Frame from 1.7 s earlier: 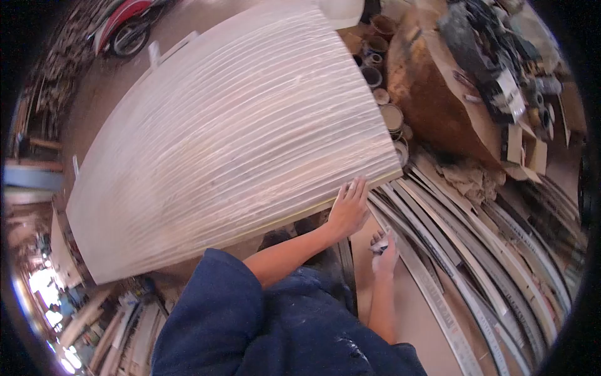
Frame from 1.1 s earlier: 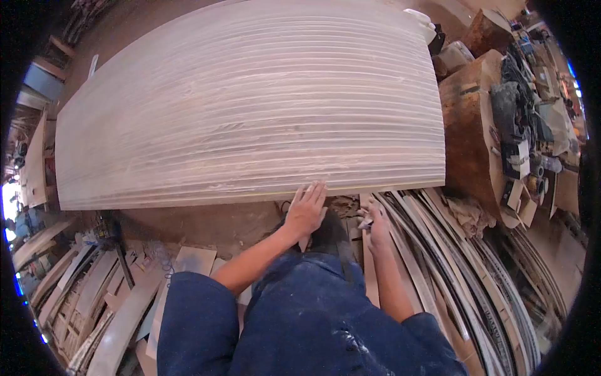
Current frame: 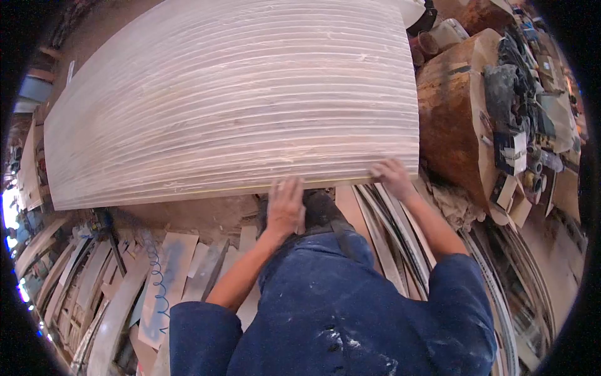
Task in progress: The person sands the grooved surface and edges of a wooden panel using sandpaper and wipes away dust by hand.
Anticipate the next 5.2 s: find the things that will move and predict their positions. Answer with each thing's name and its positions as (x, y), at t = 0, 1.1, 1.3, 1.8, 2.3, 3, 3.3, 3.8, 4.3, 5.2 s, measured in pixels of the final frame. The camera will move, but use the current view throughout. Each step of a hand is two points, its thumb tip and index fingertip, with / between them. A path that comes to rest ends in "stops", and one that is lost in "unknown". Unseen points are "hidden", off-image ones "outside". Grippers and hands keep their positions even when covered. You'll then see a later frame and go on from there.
folded piece of sandpaper: (375, 173) (392, 173) (326, 176) (482, 195) (422, 181) (303, 183) (200, 192) (173, 196) (179, 191) (168, 172)
left hand: (299, 205)/(301, 181) (269, 204)/(272, 183) (290, 200)/(296, 180) (386, 196)/(395, 176) (373, 193)/(384, 175) (220, 241)/(202, 231) (252, 286)/(247, 283) (226, 295)/(225, 292) (131, 208)/(136, 210) (123, 199)/(132, 204)
right hand: (378, 176)/(372, 167) (388, 175)/(382, 168) (331, 182)/(321, 174) (480, 197)/(483, 186) (424, 184)/(422, 175) (304, 186)/(298, 180) (203, 196)/(195, 191) (169, 197)/(170, 191) (179, 194)/(175, 186) (164, 177)/(166, 174)

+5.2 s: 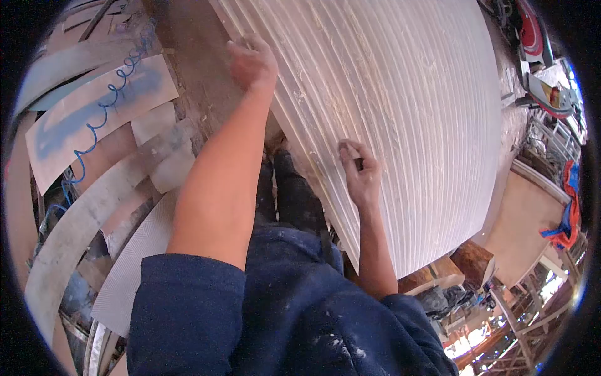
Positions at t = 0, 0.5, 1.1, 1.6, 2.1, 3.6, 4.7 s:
folded piece of sandpaper: (353, 158) (324, 160) (317, 154) (317, 158) (318, 161) (317, 153) (321, 163)
right hand: (341, 148)/(341, 143) (321, 158)/(323, 148) (313, 154)/(319, 149) (313, 156)/(317, 146) (312, 155)/(316, 145) (314, 153)/(320, 146) (315, 164)/(322, 155)

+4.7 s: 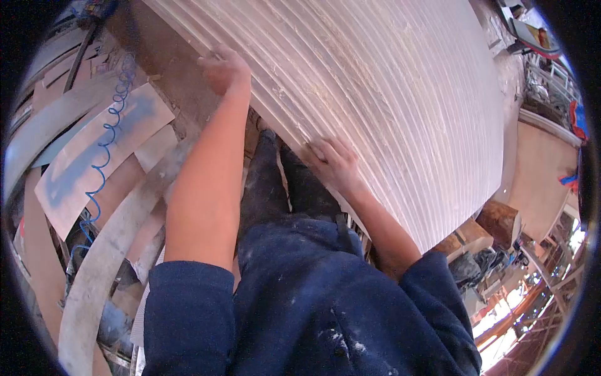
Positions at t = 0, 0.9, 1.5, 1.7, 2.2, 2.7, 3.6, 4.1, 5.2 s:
folded piece of sandpaper: (315, 150) (304, 136) (322, 155) (295, 131) (305, 141) (325, 159) (301, 129) (283, 102) (330, 168)
right hand: (309, 153)/(313, 143) (298, 144)/(301, 135) (316, 160)/(320, 148) (295, 139)/(298, 126) (307, 151)/(306, 139) (316, 163)/(321, 149) (300, 140)/(302, 125) (284, 115)/(281, 103) (324, 177)/(327, 165)

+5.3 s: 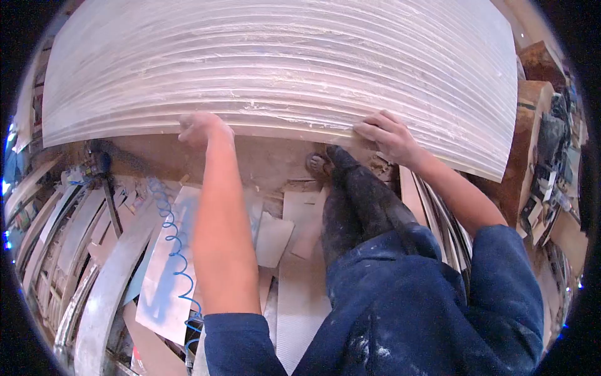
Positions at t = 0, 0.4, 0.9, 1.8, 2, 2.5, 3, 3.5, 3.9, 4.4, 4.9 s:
folded piece of sandpaper: (362, 130) (304, 122) (249, 111) (340, 120) (285, 111) (326, 115) (309, 115) (301, 113) (326, 115) (293, 111) (311, 114)
right hand: (364, 142)/(357, 128) (308, 137)/(303, 125) (264, 123)/(257, 115) (340, 122)/(333, 115) (284, 117)/(281, 108) (324, 121)/(315, 112) (307, 118)/(300, 111) (299, 118)/(293, 111) (314, 120)/(310, 111) (291, 116)/(290, 109) (305, 117)/(305, 109)

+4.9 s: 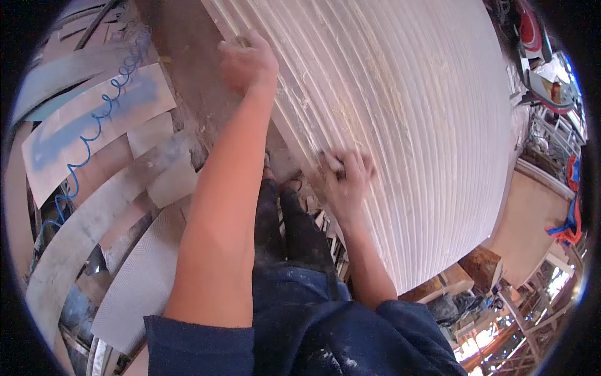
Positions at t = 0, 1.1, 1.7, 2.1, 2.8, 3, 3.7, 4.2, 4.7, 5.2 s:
folded piece of sandpaper: (332, 164) (325, 156) (333, 189) (313, 149) (314, 148) (315, 147) (337, 155) (333, 184) (335, 200) (330, 191)
right hand: (325, 160)/(332, 155) (322, 158)/(326, 147) (328, 188)/(330, 172) (316, 153)/(316, 140) (307, 151)/(311, 144) (311, 147)/(315, 141) (332, 163)/(337, 145) (328, 184)/(332, 174) (334, 207)/(335, 192) (325, 197)/(332, 184)

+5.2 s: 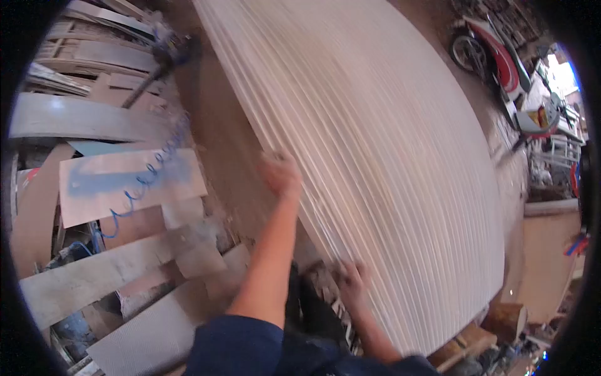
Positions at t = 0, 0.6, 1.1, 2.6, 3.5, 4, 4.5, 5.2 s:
folded piece of sandpaper: (342, 270) (330, 252) (326, 245) (362, 269) (353, 269) stops
left hand: (276, 150)/(259, 153) (279, 152)/(270, 158) (257, 119)/(252, 125) (226, 279)/(227, 280) unknown
right hand: (338, 272)/(342, 261) (332, 243)/(333, 237) (324, 246)/(330, 239) (360, 244)/(359, 240) unknown

